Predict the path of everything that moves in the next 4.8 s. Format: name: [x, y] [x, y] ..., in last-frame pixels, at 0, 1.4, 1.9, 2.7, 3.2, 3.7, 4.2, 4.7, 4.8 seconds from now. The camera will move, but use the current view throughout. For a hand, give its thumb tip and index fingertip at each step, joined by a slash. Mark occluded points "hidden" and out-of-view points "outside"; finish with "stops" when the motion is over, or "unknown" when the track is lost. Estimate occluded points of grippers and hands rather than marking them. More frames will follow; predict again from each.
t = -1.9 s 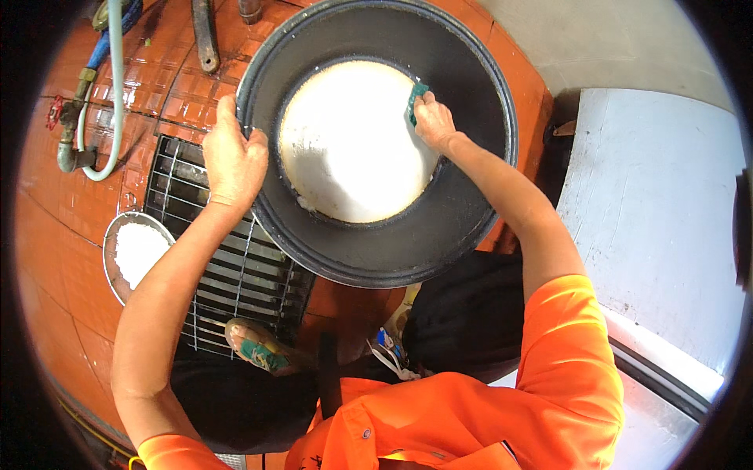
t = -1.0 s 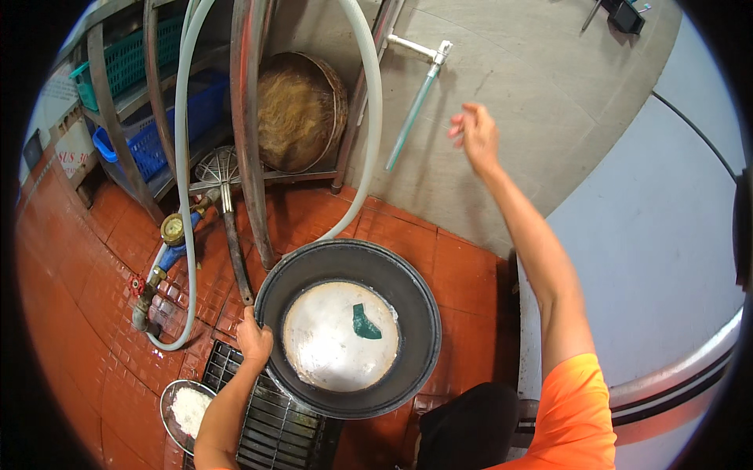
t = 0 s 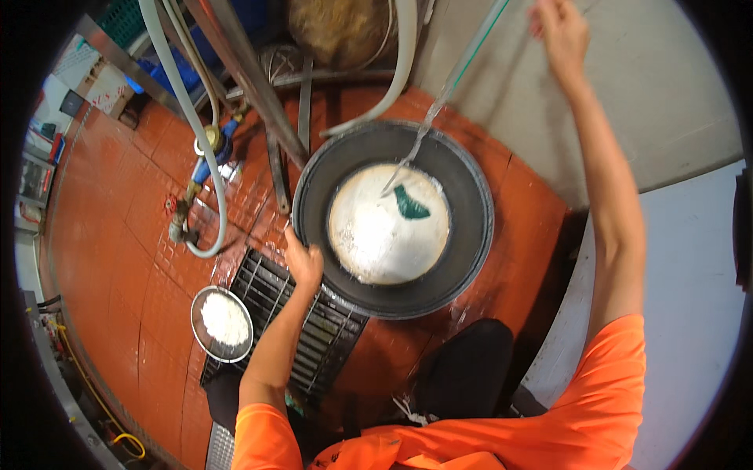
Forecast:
green scouring pad: [409, 204] [405, 194] [425, 176] [441, 198] [445, 195] [440, 215] [434, 235] [428, 256] [428, 252]
left hand: [312, 245]/[296, 225] [320, 242]/[305, 222] [317, 244]/[300, 223] [319, 244]/[302, 222] [319, 243]/[301, 221] [322, 245]/[306, 222] [322, 233]/[306, 219] [330, 247]/[314, 234] [322, 233]/[308, 223]
right hand: [541, 9]/[537, 9] [415, 187]/[420, 179] [425, 191]/[423, 185] [441, 210]/[444, 202] [446, 207]/[448, 200] [406, 181]/[406, 176] [386, 269]/[384, 265] [438, 256]/[434, 254] [433, 261]/[430, 256]

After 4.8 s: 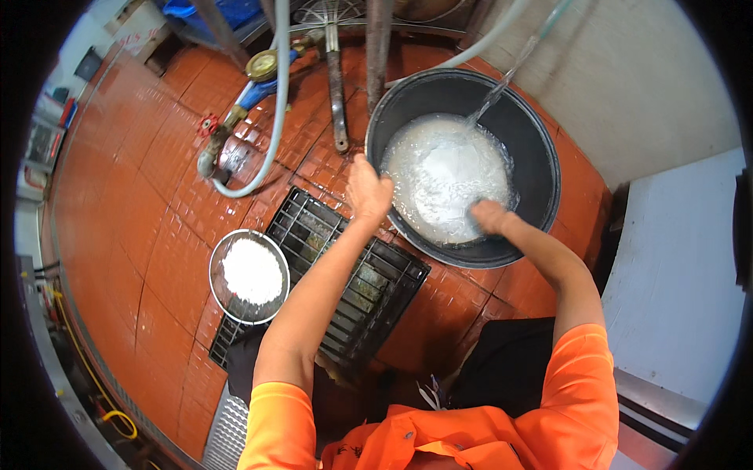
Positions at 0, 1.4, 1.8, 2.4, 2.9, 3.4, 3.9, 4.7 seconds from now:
large black cooking pot: [462, 168] [463, 184] [456, 184] [453, 182] [452, 188] [452, 184] [453, 184] [447, 189]
green scouring pad: [475, 214] hidden [456, 187] hidden hidden hidden [468, 180] [410, 226]
left hand: [381, 173]/[366, 161] [382, 162]/[368, 147] [375, 160]/[362, 147] [364, 150]/[362, 153] [366, 153]/[362, 151] [369, 152]/[361, 150] [375, 172]/[364, 152] [368, 176]/[354, 158]
right hand: [479, 224]/[476, 220] [423, 226]/[407, 216] [462, 197]/[457, 189] [470, 97]/[470, 89] [444, 224]/[437, 218] [477, 222]/[476, 212] [467, 163]/[464, 162] outside

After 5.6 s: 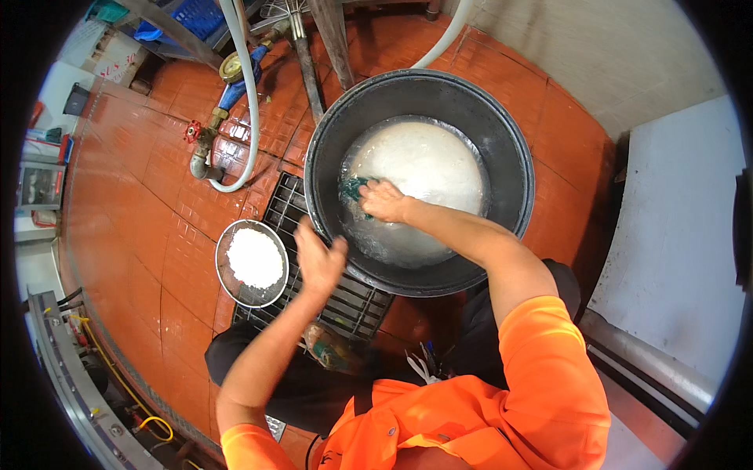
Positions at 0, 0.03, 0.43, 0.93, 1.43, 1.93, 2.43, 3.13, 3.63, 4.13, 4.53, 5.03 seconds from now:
large black cooking pot: [419, 183] [420, 183] [433, 181] stops
green scouring pad: [356, 192] [358, 192] [405, 200] [451, 168] [435, 167] [417, 197] [409, 220] [409, 211] [407, 233] [397, 230] [415, 207] [439, 178]
left hand: [342, 239]/[315, 218] [329, 229]/[302, 203] [344, 140]/[345, 104] [334, 144]/[337, 101] [336, 143]/[338, 101] [339, 143]/[338, 102] [341, 141]/[335, 100] [339, 143]/[336, 103] [335, 140]/[339, 101] stops
right hand: [380, 208]/[374, 202] [385, 208]/[379, 203] [421, 218]/[414, 210] [463, 182]/[462, 171] [447, 177]/[445, 170] [435, 208]/[429, 205] [430, 221]/[426, 216] [423, 223]/[417, 217] [427, 242]/[420, 239] [417, 240]/[414, 237] [374, 222]/[360, 214] [458, 191]/[451, 183]

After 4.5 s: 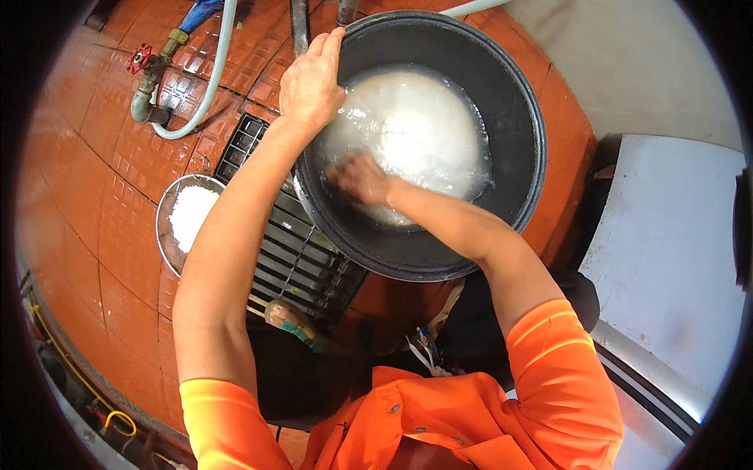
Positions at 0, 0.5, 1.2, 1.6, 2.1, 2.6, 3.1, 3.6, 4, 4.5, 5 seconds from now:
green scouring pad: [406, 170] [437, 142] [410, 77] [392, 72] [416, 71] [385, 103] [357, 116] [465, 139] [362, 198] [451, 126] [370, 147]
right hand: [348, 181]/[331, 172] [448, 157]/[442, 148] [414, 90]/[410, 85] [395, 84]/[393, 77] [427, 86]/[420, 79] [396, 111]/[389, 105] [370, 127]/[366, 124] [472, 156]/[472, 147] [383, 211]/[371, 202] [457, 141]/[454, 130] [391, 165]/[380, 155]

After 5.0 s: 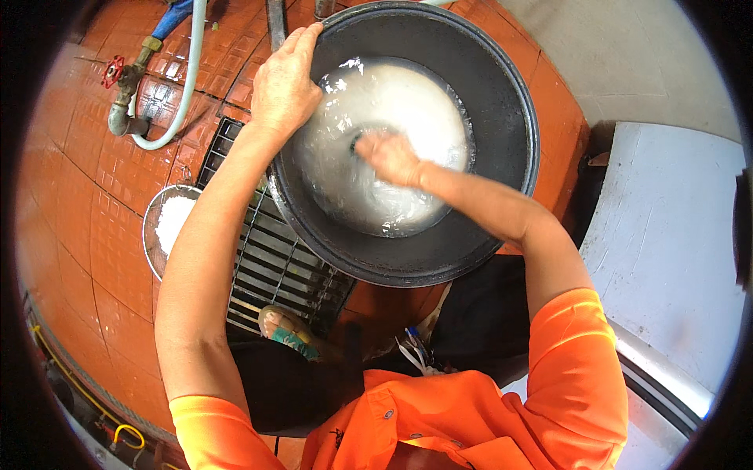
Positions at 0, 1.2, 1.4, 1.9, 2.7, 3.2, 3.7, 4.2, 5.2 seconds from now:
large black cooking pot: [404, 143] [405, 146] [405, 144] [407, 145] [403, 152] [396, 157] [401, 154] [404, 156] [400, 148]
green scouring pad: [356, 145] [452, 141] [403, 198] [398, 45] [462, 127] [435, 167] [406, 208] [370, 99] [424, 139]
right hand: [379, 162]/[367, 152] [461, 162]/[458, 149] [417, 222]/[411, 211] [423, 62]/[430, 58] [474, 146]/[473, 144] [313, 167]/[298, 159] [428, 215]/[420, 217] [385, 110]/[372, 101] [437, 157]/[424, 146]

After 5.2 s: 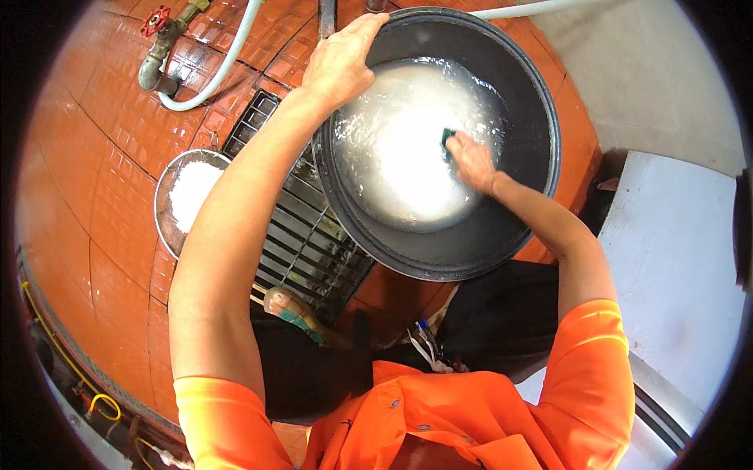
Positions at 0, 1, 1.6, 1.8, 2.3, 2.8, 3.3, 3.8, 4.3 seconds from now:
green scouring pad: [448, 141] hidden hidden hidden hidden hidden [448, 87] [447, 96] [450, 102]
right hand: [459, 160]/[448, 148] [359, 134]/[349, 128] [473, 188]/[461, 189] [470, 182]/[465, 177] [388, 172]/[371, 159] [481, 135]/[479, 124] [451, 105]/[450, 99] [452, 115]/[446, 105] [455, 117]/[451, 109]

